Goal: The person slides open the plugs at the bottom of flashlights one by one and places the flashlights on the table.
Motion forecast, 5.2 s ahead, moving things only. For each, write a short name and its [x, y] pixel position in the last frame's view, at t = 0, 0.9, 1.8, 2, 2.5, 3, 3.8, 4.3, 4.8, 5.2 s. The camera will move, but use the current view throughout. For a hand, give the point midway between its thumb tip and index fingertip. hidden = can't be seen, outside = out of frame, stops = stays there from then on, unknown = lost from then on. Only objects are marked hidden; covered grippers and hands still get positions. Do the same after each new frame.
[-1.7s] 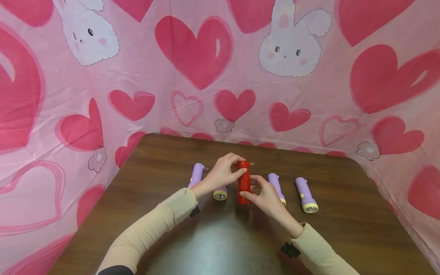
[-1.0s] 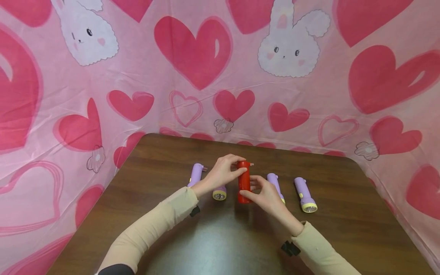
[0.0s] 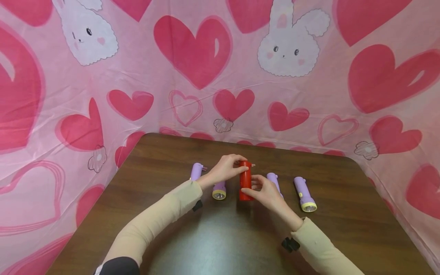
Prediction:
right hand: [247, 185] [247, 187] [246, 189] [247, 189] [246, 190] [247, 191] [246, 190] [247, 189] [251, 187] [256, 182]

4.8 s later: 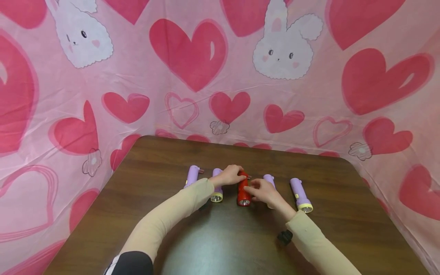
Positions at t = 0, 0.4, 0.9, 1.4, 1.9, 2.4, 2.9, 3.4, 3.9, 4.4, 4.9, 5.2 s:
right hand: [248, 188] [253, 183] [264, 179] [273, 181] [278, 186] [277, 191] [275, 193] [273, 196] stops

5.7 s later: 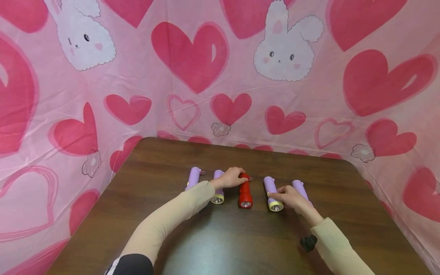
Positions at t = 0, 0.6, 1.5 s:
left hand: [247, 178] [246, 176] [244, 169]
right hand: [272, 199] [274, 194] [270, 190]

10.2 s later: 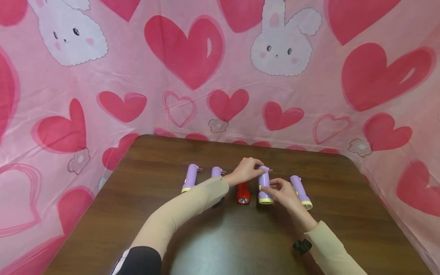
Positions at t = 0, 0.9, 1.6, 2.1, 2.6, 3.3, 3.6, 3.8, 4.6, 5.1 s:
left hand: [267, 170] [267, 175] [267, 177] stops
right hand: [267, 188] [269, 190] [268, 191] [268, 190] [268, 191] [272, 190] [276, 187] [281, 184] [301, 183] [307, 187]

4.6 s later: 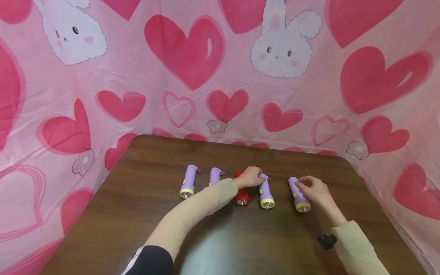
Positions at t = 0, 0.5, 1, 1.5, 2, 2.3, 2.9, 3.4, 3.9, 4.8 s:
purple flashlight with yellow rim: [298, 194] [298, 194] [298, 194] [298, 194] [299, 194] [299, 194] [298, 194] [298, 192] [296, 189] [288, 186]
right hand: [300, 184] [306, 188] [305, 192] [302, 193] [302, 194] [302, 194] [302, 194] [302, 193] [300, 190] [291, 187]

